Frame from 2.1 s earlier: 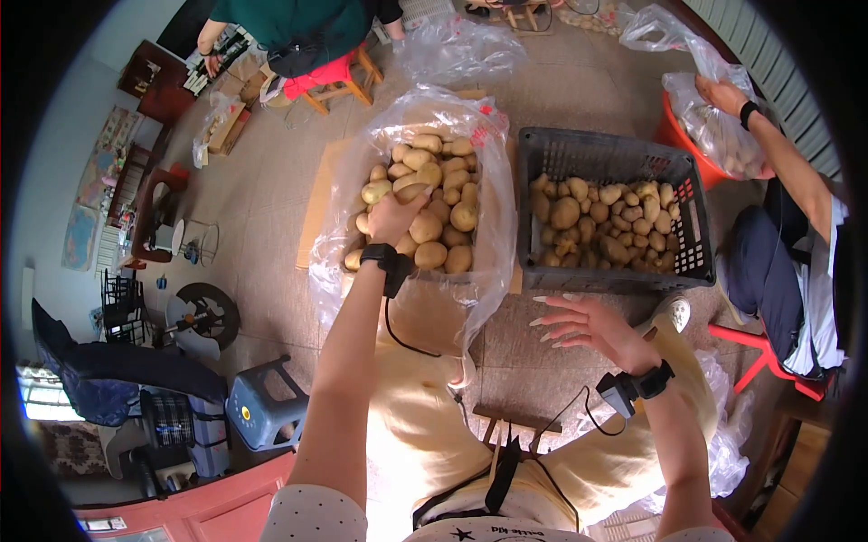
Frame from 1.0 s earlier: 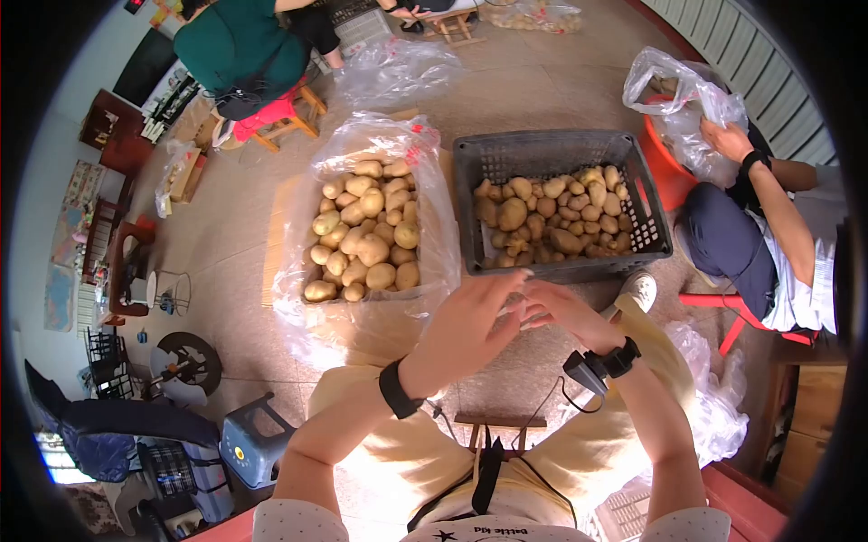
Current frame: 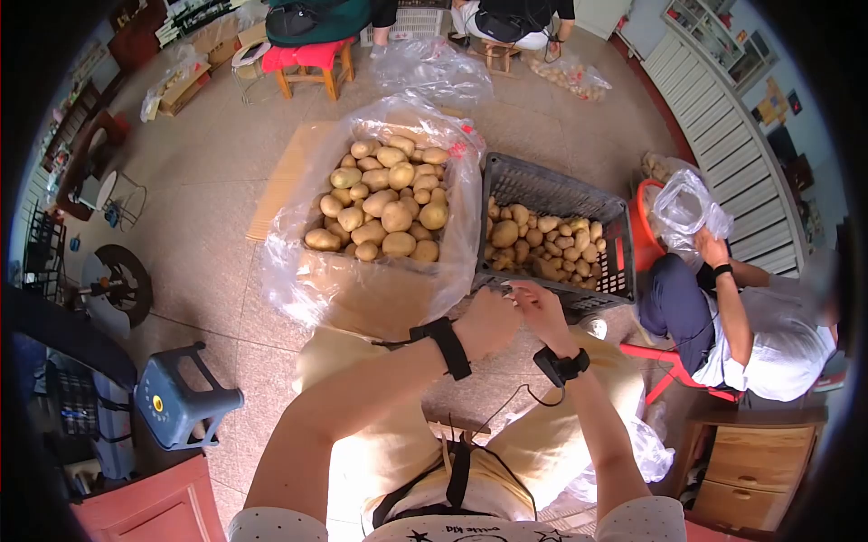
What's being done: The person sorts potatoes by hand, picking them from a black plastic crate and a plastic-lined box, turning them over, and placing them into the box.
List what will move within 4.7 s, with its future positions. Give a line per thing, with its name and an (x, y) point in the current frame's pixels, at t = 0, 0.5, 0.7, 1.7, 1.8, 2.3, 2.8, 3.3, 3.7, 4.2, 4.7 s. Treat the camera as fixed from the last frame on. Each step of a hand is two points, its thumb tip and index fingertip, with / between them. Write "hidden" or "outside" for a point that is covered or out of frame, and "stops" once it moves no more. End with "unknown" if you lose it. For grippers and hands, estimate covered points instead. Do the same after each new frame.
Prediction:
greenish-yellow oval potato: (434, 214) (434, 214) (434, 214) (434, 214) (432, 214) (435, 216) (429, 148) (416, 154) stops
large round brown potato: (396, 215) (396, 215) (396, 215) (396, 215) (396, 215) (396, 215) (396, 215) (396, 215) (396, 215) (394, 216) (418, 196)
left hand: (510, 326)/(496, 323) (470, 297)/(449, 295) (451, 260)/(432, 267) (369, 197)/(360, 195) (371, 197)/(362, 193) (335, 219)/(326, 203) (338, 231)/(330, 211) (336, 233)/(328, 213) (331, 242)/(325, 214) (331, 248)/(330, 221) (308, 206)/(300, 188)
right hand: (517, 291)/(512, 284) (488, 258)/(484, 273) (481, 248)/(474, 257) (426, 203)/(446, 195) (426, 208)/(446, 194) (428, 221)/(444, 208) (419, 157)/(436, 150) (411, 158)/(419, 147) (410, 189)/(408, 176) (387, 225)/(403, 199) (407, 207)/(422, 184)

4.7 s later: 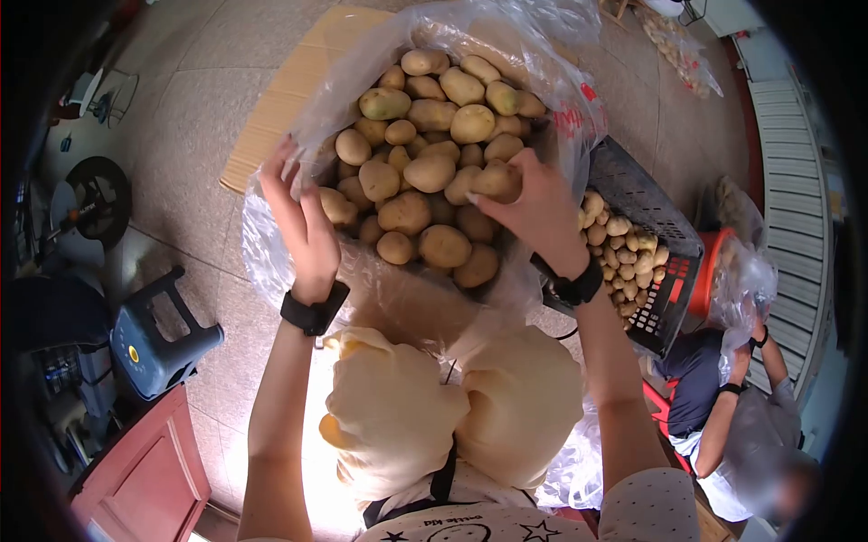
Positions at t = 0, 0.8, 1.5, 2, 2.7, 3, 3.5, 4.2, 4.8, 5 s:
large round brown potato: (496, 182) (499, 198) (506, 204) (513, 210) (517, 213) (523, 211) (519, 206) (511, 204) (333, 201) (335, 211)
long tan potato: (335, 206) (335, 206) (335, 206) (340, 209) (342, 206) (337, 198) (374, 134) stops
left hand: (308, 183)/(296, 145) (286, 151)/(277, 123) (319, 217)/(311, 196) (344, 229)/(338, 187) (346, 228)/(338, 189) (346, 220)/(328, 189) (399, 140)/(354, 132) (303, 160)/(289, 143) (271, 183)/(260, 160) (270, 188)/(261, 166)
right hand: (476, 202)/(511, 170) (487, 221)/(516, 188) (488, 218)/(500, 200) (501, 219)/(509, 202) (510, 219)/(517, 204) (568, 199)/(573, 188) (507, 222)/(538, 192) (495, 223)/(523, 179) (343, 219)/(338, 181) (343, 217)/(326, 185)

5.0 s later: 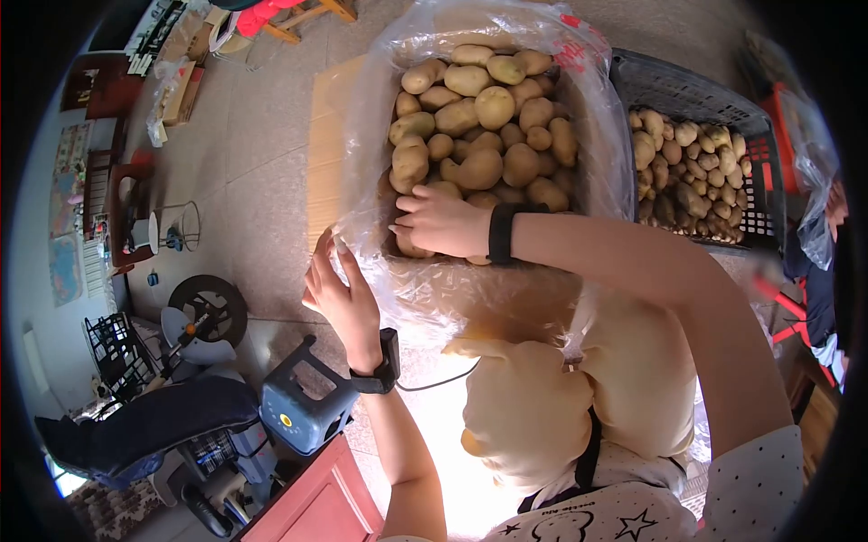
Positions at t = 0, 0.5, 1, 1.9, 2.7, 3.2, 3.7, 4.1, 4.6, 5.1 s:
long tan potato: (410, 163) (410, 163) (410, 163) (410, 163) (410, 163) (415, 160) (389, 171) (403, 195) (402, 198) (401, 202)
small round potato: (480, 249) (480, 249) (480, 249) (437, 240) stops
left hand: (342, 248)/(328, 233) (420, 245)/(403, 220) (419, 238)/(395, 218) (442, 256)/(423, 231) (407, 244)/(387, 218) (410, 158)/(379, 169) (414, 172)/(376, 176) (411, 213)/(387, 184) (487, 175)/(457, 140) (494, 181)/(466, 146)
right hand: (423, 242)/(395, 223) (560, 191)/(556, 175) (556, 240)/(561, 201) (543, 231)/(540, 202) (552, 216)/(549, 184) (552, 205)/(545, 166) (552, 198)/(545, 160) (552, 196)/(546, 161) (565, 174)/(567, 153) (537, 255)/(529, 213)

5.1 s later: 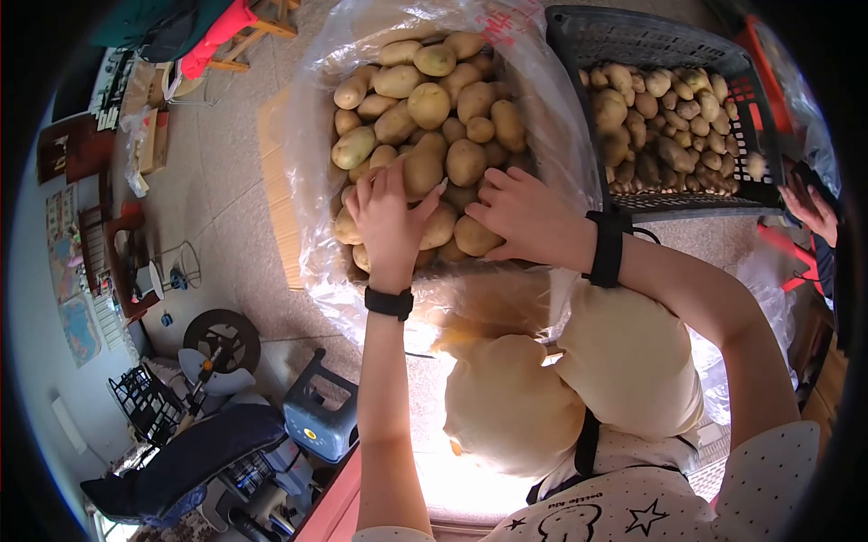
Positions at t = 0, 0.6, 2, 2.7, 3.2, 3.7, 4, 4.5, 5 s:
large pale oval potato: (420, 169) (377, 200) (354, 221) (361, 201) stops
large oval brown potato: (477, 234) (466, 194) stops
pinkish-tan oblong potato: (354, 88) (354, 88) (354, 88) (354, 88) (356, 87) (349, 79) (351, 79) (340, 77) (340, 76)
left hand: (439, 188)/(401, 158) (397, 215)/(353, 189) (379, 241)/(359, 215) (296, 144)/(283, 123) (353, 79)/(337, 114) (364, 79)/(332, 103) (369, 86)/(328, 95) (356, 74)/(324, 77) (464, 71)/(428, 38)
right hand: (496, 258)/(480, 215) (481, 218)/(458, 175) (512, 155)/(506, 131) (443, 57)/(438, 25) (467, 35)/outside (490, 61)/(492, 17) stops

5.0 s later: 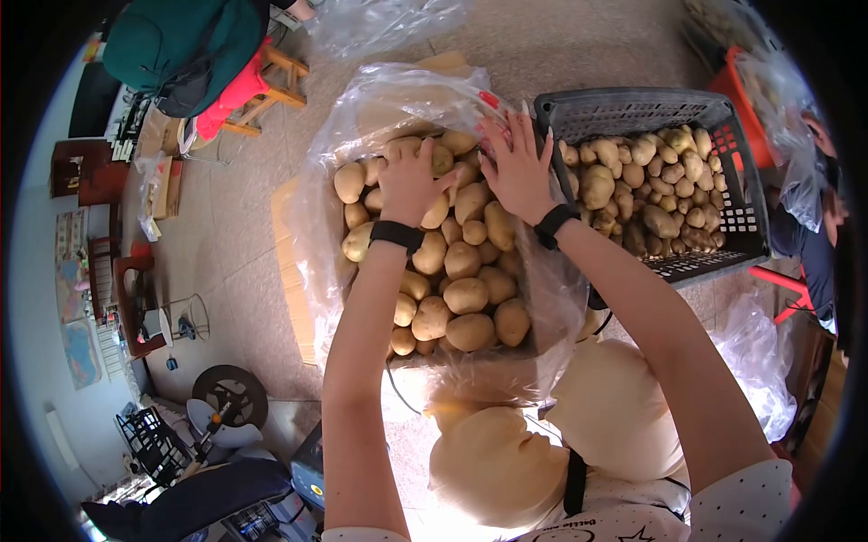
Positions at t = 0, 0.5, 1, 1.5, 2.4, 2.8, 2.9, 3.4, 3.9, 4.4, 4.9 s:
greenish-yellow oval potato: (439, 159) (382, 150) (369, 164) (370, 159) hidden hidden hidden (370, 162) stops
yellow oblong potato: (402, 178) (402, 178) (402, 178) (402, 178) (412, 176) (429, 155) stops
left hand: (460, 172)/(427, 138) (367, 147)/(368, 155) (374, 188)/(354, 159) (400, 188)/(378, 163) (416, 193)/(399, 165) (421, 160)/(401, 148) (403, 156)/(383, 146) (376, 166)/(350, 144) (401, 147)/(396, 129) (417, 177)/(409, 140) (411, 169)/(418, 137)
right hand: (483, 157)/(484, 120) (483, 157)/(485, 119) (483, 156)/(485, 120) (483, 156)/(485, 121) (483, 156)/(485, 119) (484, 157)/(485, 120) (484, 157)/(484, 120) (485, 157)/(485, 120) (488, 149)/(477, 112) (458, 138)/(455, 131) (440, 170)/(430, 133)

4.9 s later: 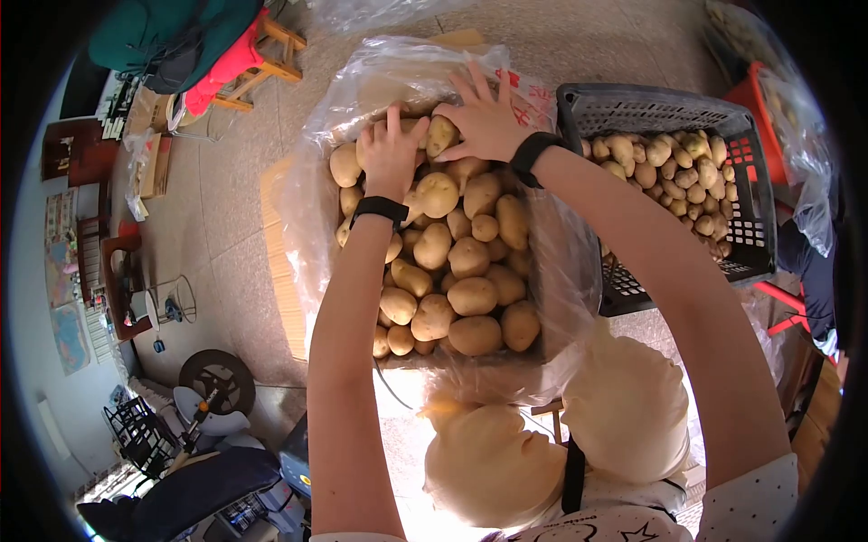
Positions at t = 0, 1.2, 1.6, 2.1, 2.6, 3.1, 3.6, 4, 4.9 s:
greenish-yellow oval potato: (370, 143) (370, 143) (370, 143) (370, 143) (377, 137) (384, 131) (391, 125) (320, 149) (374, 140)
yellow oblong potato: (441, 135) (459, 99) (433, 136) (435, 136) (432, 128) (427, 130) (451, 71) (412, 141) (419, 139)
left hand: (416, 153)/(425, 119) (417, 161)/(427, 130) (407, 163)/(416, 133) (408, 158)/(406, 127) (413, 172)/(404, 131) (416, 167)/(408, 124) (404, 137)/(392, 119) (323, 151)/(329, 145) (389, 158)/(357, 124)
right hand: (448, 155)/(440, 115) (447, 121)/(469, 79) (433, 152)/(441, 112) (425, 127)/(437, 100) (429, 151)/(450, 113) (441, 153)/(442, 114) (444, 109)/(466, 67) (430, 156)/(422, 121) (478, 139)/(463, 113)

